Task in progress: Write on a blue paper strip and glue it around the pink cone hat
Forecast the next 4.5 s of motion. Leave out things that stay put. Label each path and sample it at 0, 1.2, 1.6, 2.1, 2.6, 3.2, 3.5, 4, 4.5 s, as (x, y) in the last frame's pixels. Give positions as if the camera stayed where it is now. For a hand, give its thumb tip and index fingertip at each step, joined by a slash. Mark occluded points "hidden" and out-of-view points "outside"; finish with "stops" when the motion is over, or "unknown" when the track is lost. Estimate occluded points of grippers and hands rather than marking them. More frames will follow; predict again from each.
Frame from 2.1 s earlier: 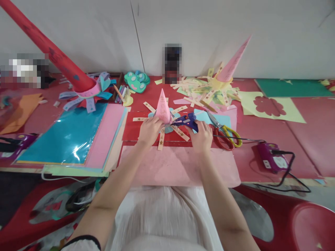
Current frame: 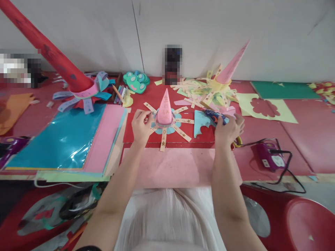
left hand: (151, 113)/(152, 114) (162, 125)/(162, 127) stops
right hand: (219, 116)/(219, 117) (173, 124)/(172, 123) stops

